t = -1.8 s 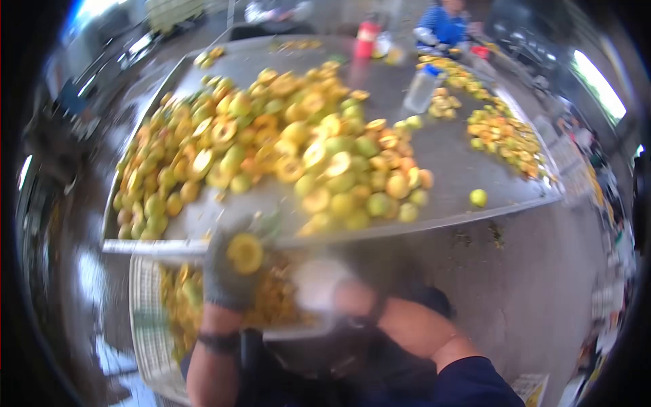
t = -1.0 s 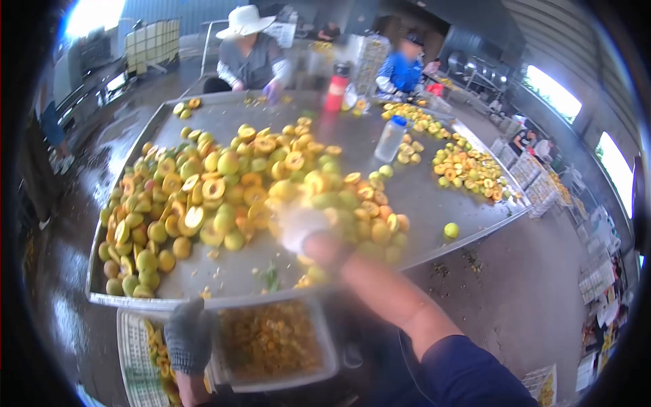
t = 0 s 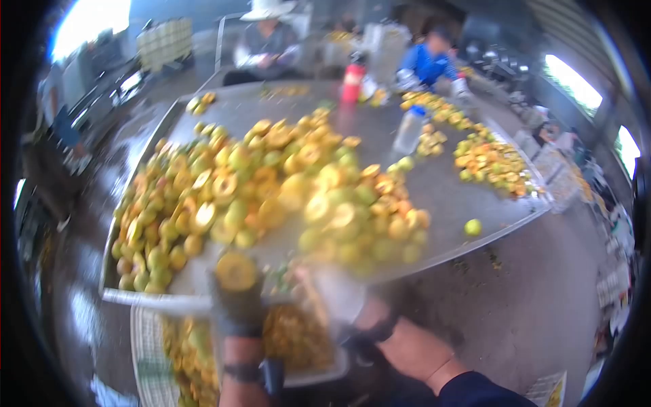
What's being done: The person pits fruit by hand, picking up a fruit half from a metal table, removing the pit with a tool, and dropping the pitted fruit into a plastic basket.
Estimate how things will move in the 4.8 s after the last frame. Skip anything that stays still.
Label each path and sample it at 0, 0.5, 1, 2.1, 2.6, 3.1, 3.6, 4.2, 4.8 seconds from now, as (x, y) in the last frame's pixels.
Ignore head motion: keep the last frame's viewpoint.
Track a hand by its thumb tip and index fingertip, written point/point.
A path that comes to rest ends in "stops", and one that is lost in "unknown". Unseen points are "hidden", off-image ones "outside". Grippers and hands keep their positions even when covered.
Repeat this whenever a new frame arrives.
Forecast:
yellow-green peach half: (236, 272) (254, 278) (247, 280) (244, 279) (248, 286) (251, 279) stops
small metal pitting tool: hidden (299, 271) (259, 282) (272, 280) (272, 259) hidden hidden hidden hidden
left hand: (230, 275)/(231, 261) (247, 272)/(244, 255) (259, 282)/(242, 259) (246, 278)/(236, 254) (263, 287)/(243, 263) (246, 270)/(252, 256) (254, 274)/(250, 260) (255, 278)/(254, 267) (247, 272)/(258, 265)
right hand: (283, 277)/(276, 283) (298, 270)/(292, 271) (264, 295)/(269, 281) (258, 290)/(260, 284) (269, 279)/(272, 265) (266, 296)/(269, 286) (256, 301)/(269, 292) (256, 301)/(266, 295) (262, 301)/(270, 300)

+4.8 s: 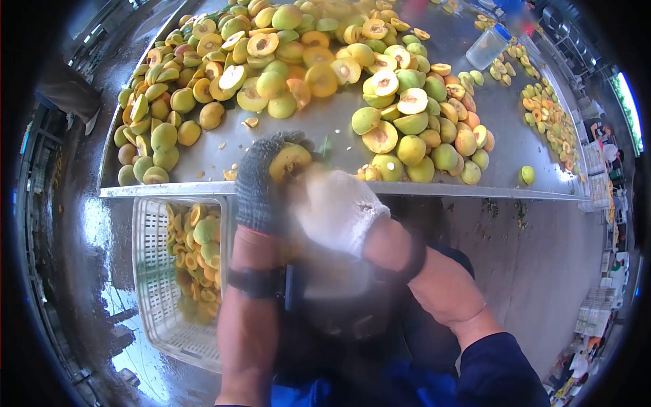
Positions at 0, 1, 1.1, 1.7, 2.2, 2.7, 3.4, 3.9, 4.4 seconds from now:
yellow-green peach half: (290, 164) (292, 169) (288, 172) (304, 170) (313, 178) (297, 165) (293, 160) (297, 160) (292, 166)
left hand: (281, 148)/(299, 140) (305, 151)/(296, 130) (300, 158)/(289, 137) (304, 154)/(310, 149) (306, 164)/(316, 156) (293, 158)/(293, 132) (281, 151)/(286, 123) (281, 148)/(287, 125) (298, 157)/(296, 134)
right hand: (295, 194)/(305, 192) (301, 190)/(317, 178) (301, 192)/(316, 183) (303, 206)/(307, 204) (308, 215)/(307, 212) (309, 205)/(311, 196) (300, 200)/(302, 203) (294, 202)/(301, 200) (295, 203)/(307, 205)

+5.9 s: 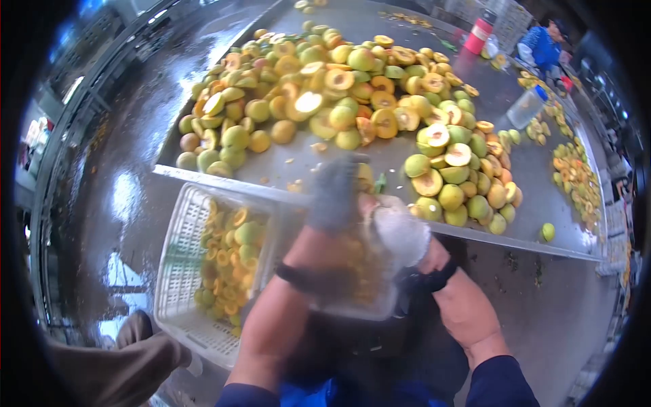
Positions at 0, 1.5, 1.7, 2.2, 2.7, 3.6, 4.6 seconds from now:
yellow-green peach half: (363, 178) (283, 182) (288, 182) hidden hidden hidden hidden
yellow-green peach half: (343, 117) (343, 117) (343, 117) (343, 117) (343, 117) (352, 190) (338, 189)
small metal pitting tool: hidden (379, 174) (393, 207) (371, 238) (358, 223) (332, 195) (365, 196)
left hand: (365, 172)/(362, 164) (259, 165)/(293, 142) (277, 168)/(293, 140) (207, 233)/(196, 232) (168, 216)/(167, 209) (280, 185)/(296, 173) (335, 170)/(344, 149)
right hand: (361, 197)/(366, 220) (379, 183)/(388, 174) (382, 219)/(381, 199) (364, 253)/(364, 234) (345, 135)/(346, 117) (321, 214)/(315, 186) (370, 208)/(372, 190)

